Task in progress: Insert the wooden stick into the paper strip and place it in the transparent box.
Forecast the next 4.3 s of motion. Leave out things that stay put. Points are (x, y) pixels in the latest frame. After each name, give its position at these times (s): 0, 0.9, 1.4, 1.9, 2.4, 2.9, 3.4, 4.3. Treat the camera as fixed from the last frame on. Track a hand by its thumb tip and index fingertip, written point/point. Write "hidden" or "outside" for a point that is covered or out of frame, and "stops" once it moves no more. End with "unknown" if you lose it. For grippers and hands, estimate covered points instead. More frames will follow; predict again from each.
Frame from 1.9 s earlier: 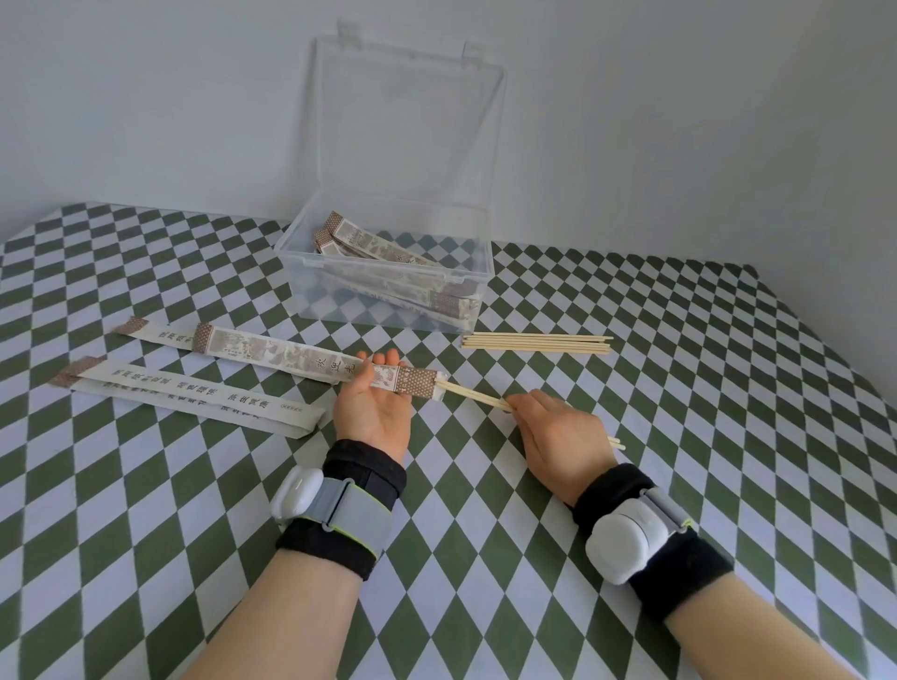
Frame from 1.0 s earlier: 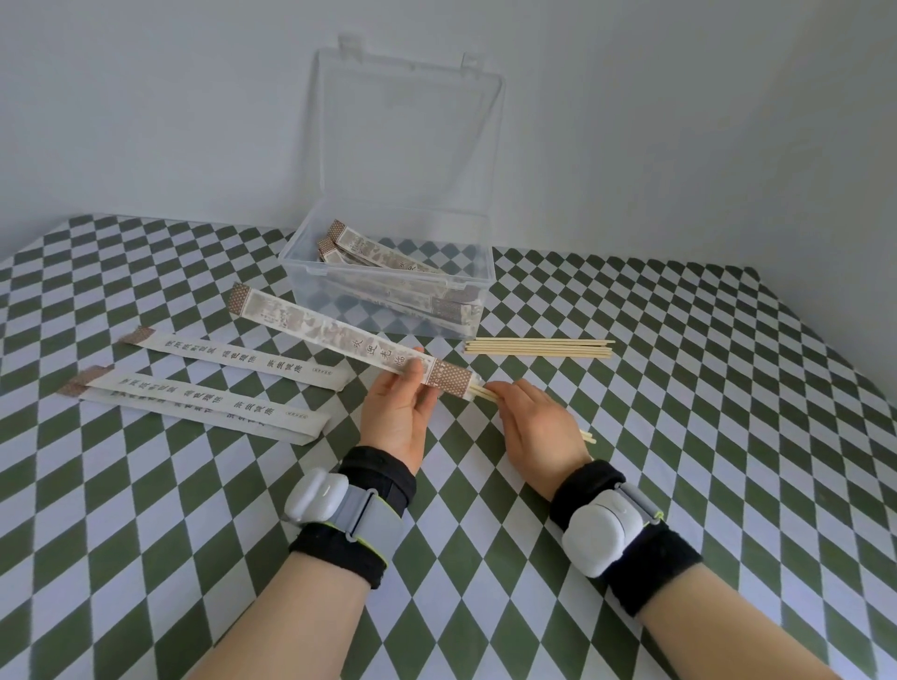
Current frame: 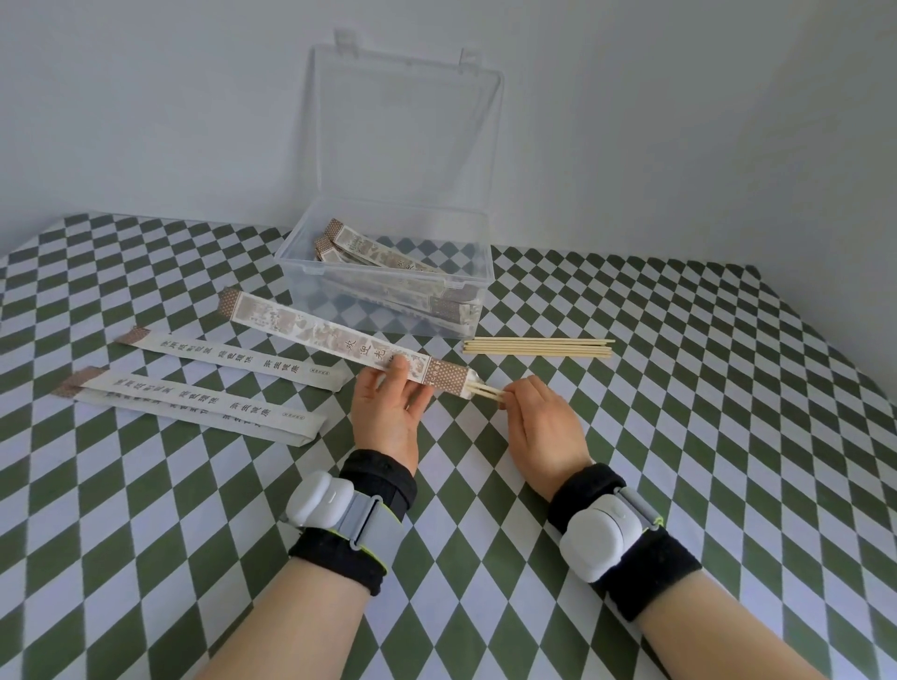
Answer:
patterned paper chopstick sleeve: (345, 344) (372, 351) (394, 342) (391, 346) (393, 341) (403, 219) (386, 256) (391, 261)
left hand: (402, 355)/(399, 342) (409, 356)/(408, 344) (424, 355)/(425, 341) (423, 358)/(421, 339) (430, 359)/(427, 343) (391, 352)/(413, 347) (390, 360)/(408, 356) (403, 343)/(406, 343)
right hand: (506, 389)/(500, 399) (499, 394)/(483, 404) (490, 407)/(487, 404) (496, 405)/(483, 400) (491, 408)/(481, 401) (487, 261)/(483, 262) (449, 263)/(448, 268) (493, 359)/(477, 378)

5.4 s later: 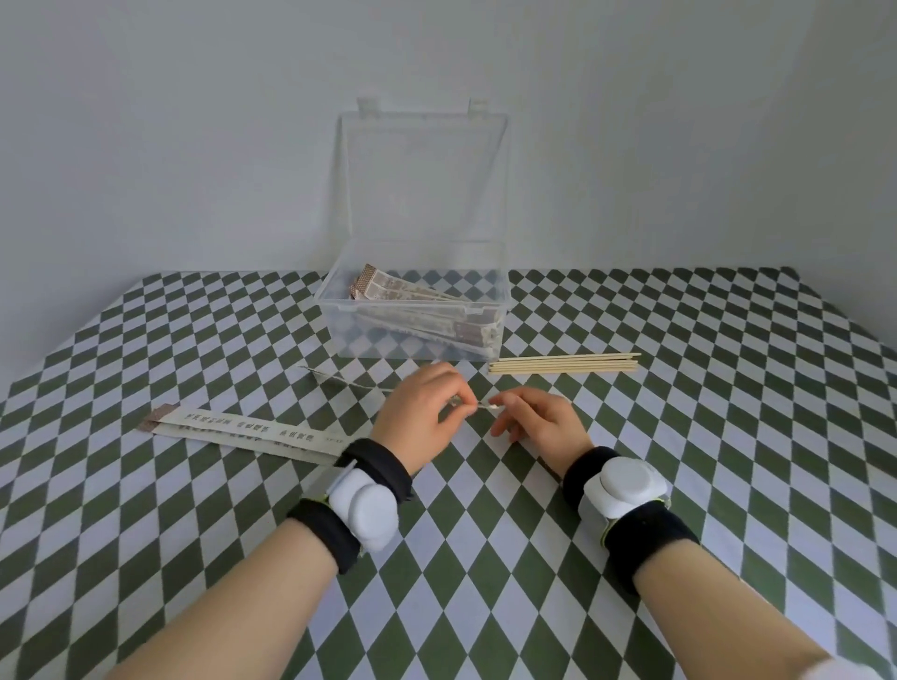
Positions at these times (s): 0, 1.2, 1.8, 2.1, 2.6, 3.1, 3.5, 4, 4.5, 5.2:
patterned paper chopstick sleeve: (385, 390) (388, 364) (388, 366) (374, 384) (369, 387) (357, 395) (359, 395) (353, 398) (346, 399) (390, 373)
pair of wooden chopsticks: hidden (558, 371) (558, 371) (558, 371) (559, 373) (557, 410) (557, 415) (540, 427) (544, 426) (526, 419)
left hand: (471, 406)/(467, 407) (446, 382)/(457, 369) (440, 378)/(450, 381) (412, 382)/(424, 387) (405, 384)/(415, 387) (395, 390)/(404, 392) (397, 388)/(405, 390) (393, 386)/(401, 389) (393, 387)/(401, 387) (455, 390)/(447, 372)
right hand: (504, 392)/(488, 404) (495, 421)/(486, 415) (491, 421)/(487, 425) (495, 409)/(493, 405) (558, 370)/(553, 367) (562, 404)/(551, 405) (548, 410)/(546, 410) (520, 420)/(508, 407) (530, 426)/(524, 423) (532, 435)/(514, 401)

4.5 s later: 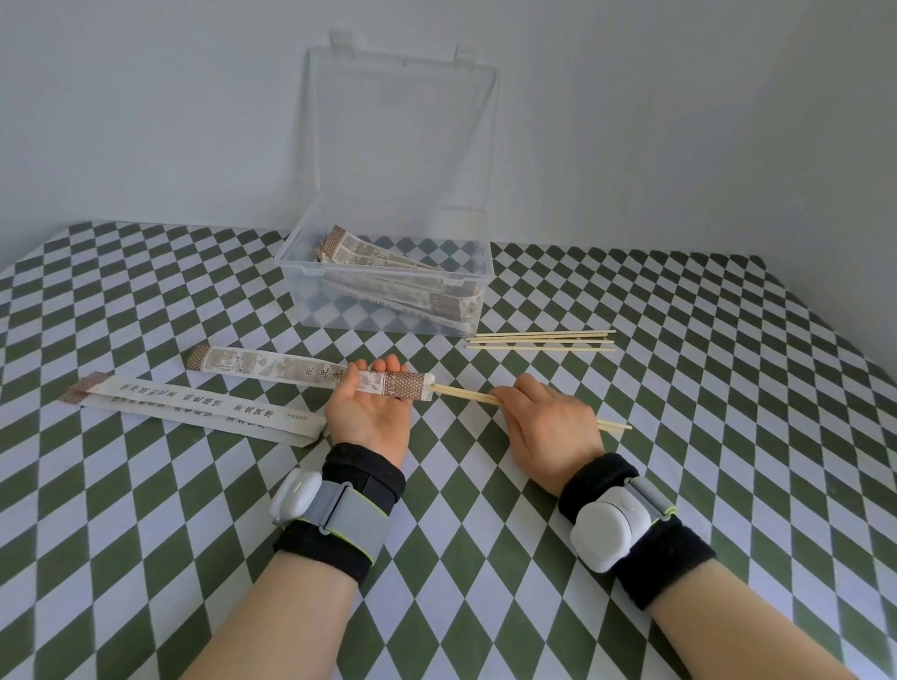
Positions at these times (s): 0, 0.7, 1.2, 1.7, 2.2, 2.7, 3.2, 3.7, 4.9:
patterned paper chopstick sleeve: (308, 372) (358, 345) (343, 336) (347, 338) (367, 344) (372, 345) (395, 344) (382, 338) (389, 260)
pair of wooden chopsticks: (521, 405) (502, 397) (485, 387) (485, 390) (492, 396) (491, 397) hidden hidden hidden
left hand: (361, 360)/(371, 360) (428, 365)/(420, 345) (425, 361)/(419, 347) (408, 354)/(406, 339) (406, 348)/(410, 338) (411, 350)/(416, 339) (433, 357)/(437, 342) (429, 353)/(423, 336) (383, 353)/(402, 349)
right hand: (506, 405)/(499, 401) (507, 414)/(490, 378) (503, 389)/(492, 379) (504, 394)/(492, 385) (504, 397)/(492, 412) (497, 401)/(483, 398) (495, 402)/(487, 402) (480, 392)/(476, 383) (436, 244)/(469, 286)

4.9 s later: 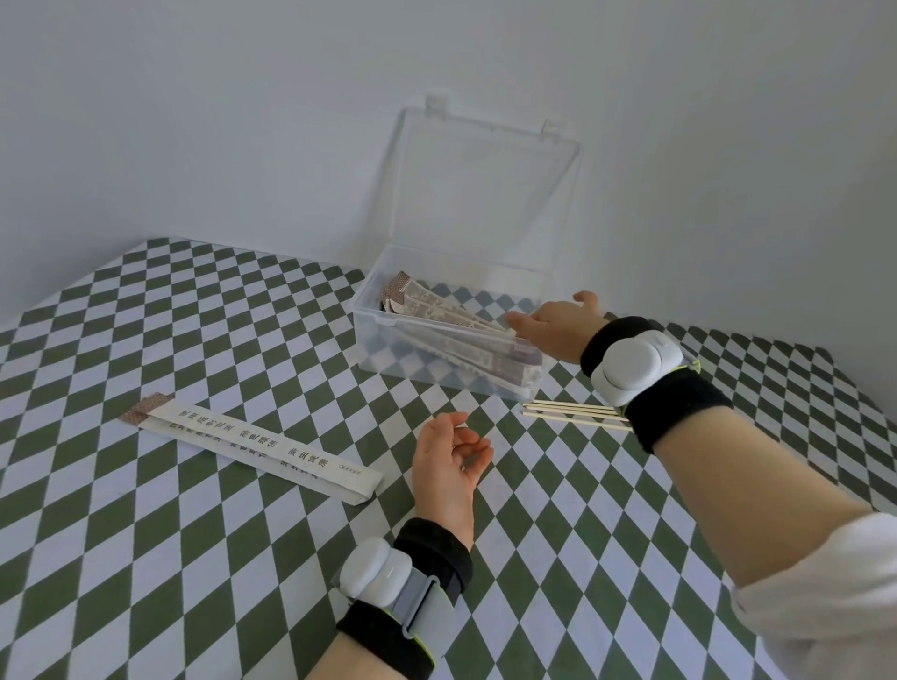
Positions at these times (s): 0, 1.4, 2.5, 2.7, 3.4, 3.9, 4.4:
patterned paper chopstick sleeve: (258, 440) (260, 444) (410, 442) (433, 414) (416, 398) (398, 412) (398, 413)
left hand: (447, 415)/(467, 415) (374, 499)/(389, 461) (494, 430)/(509, 415) (467, 423)/(497, 463) (473, 421)/(484, 416) (449, 419)/(455, 416) (449, 428)/(450, 414)
right hand: (510, 309)/(536, 353) (558, 447)/(540, 454) (529, 467)/(525, 469) (544, 460)/(537, 460) (522, 472)/(521, 479) (566, 430)/(558, 423) (598, 431)/(590, 429)

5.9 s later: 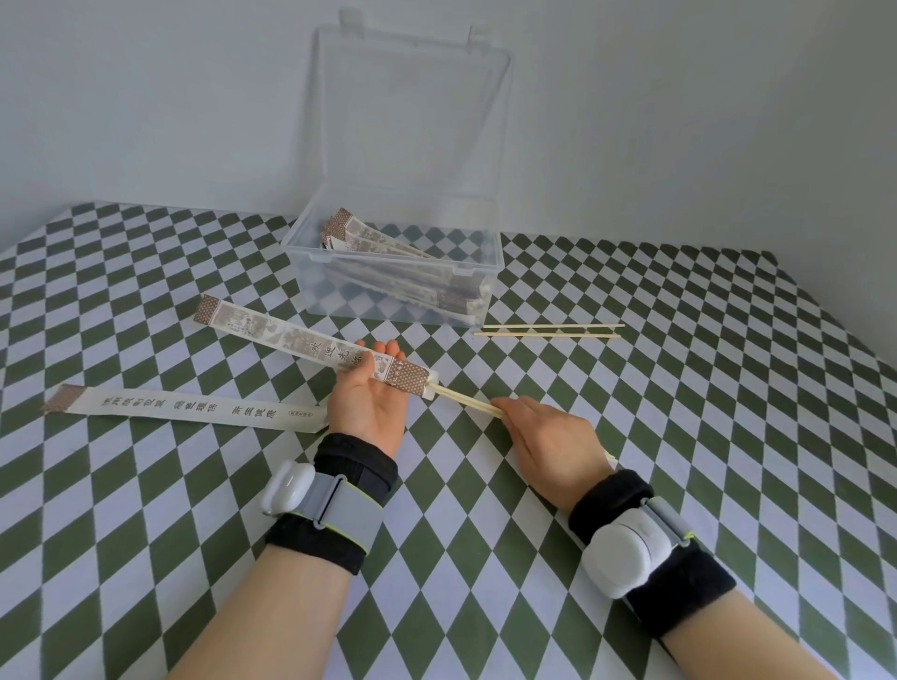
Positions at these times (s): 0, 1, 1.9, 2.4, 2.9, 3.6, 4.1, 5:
patterned paper chopstick sleeve: (314, 346) (322, 356) (330, 355) (359, 328) (345, 335) (386, 337) (386, 341) (409, 346)
pair of wooden chopsticks: (516, 418) (516, 420) (522, 405) (513, 397) (500, 386) (511, 397) (509, 395) hidden
left hand: (374, 351)/(373, 341) (372, 354)/(373, 343) (375, 352)/(380, 342) (429, 353)/(427, 336) (418, 349)/(415, 339) (426, 348)/(427, 331) (419, 347)/(420, 334) (443, 357)/(446, 341)
right hand: (502, 410)/(481, 386) (496, 407)/(485, 393) (517, 411)/(499, 383) (514, 405)/(502, 379) (528, 388)/(521, 395) (519, 398)/(506, 396) (523, 391)/(504, 400) (507, 400)/(502, 408)

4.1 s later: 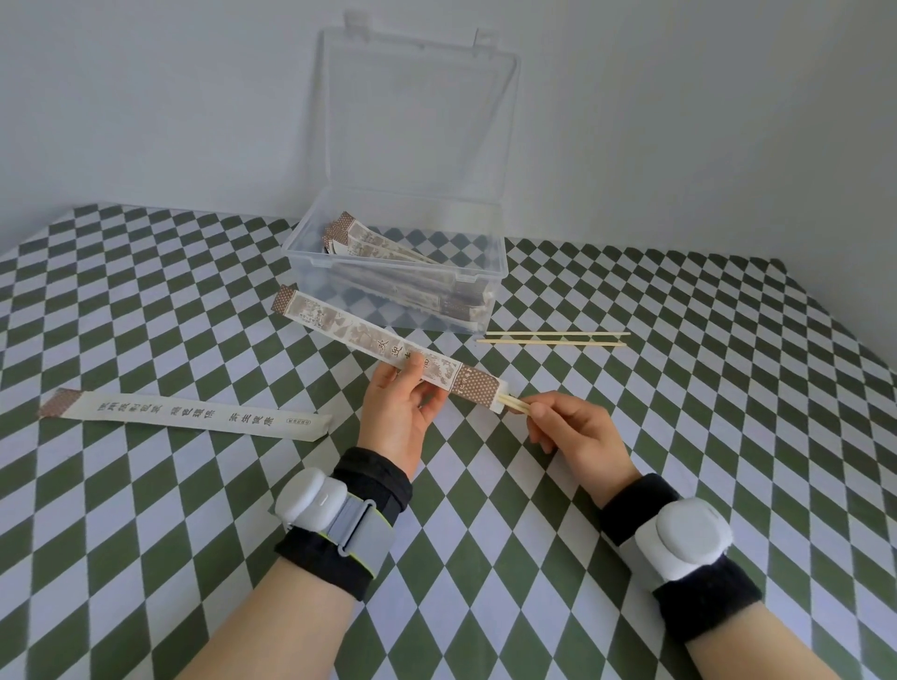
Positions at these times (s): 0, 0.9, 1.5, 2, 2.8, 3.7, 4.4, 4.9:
patterned paper chopstick sleeve: (388, 346) (411, 351) (388, 336) (405, 256) stops
patterned paper chopstick sleeve: (186, 414) (186, 414) (186, 414) (186, 414) (186, 414) (244, 409) (380, 383) (365, 344)
left hand: (421, 353)/(423, 340) (446, 363)/(449, 347) (441, 351)/(443, 338) (406, 354)/(420, 353) (407, 336)/(421, 337) (387, 401)/(386, 400) (456, 357)/(469, 398) (414, 353)/(433, 354)
right hand: (527, 400)/(508, 409) (511, 409)/(506, 417) (492, 368)/(487, 371) (478, 250)/(472, 251) (501, 275)/(472, 307) (491, 391)/(475, 399) (514, 384)/(507, 383) (487, 400)/(486, 401)

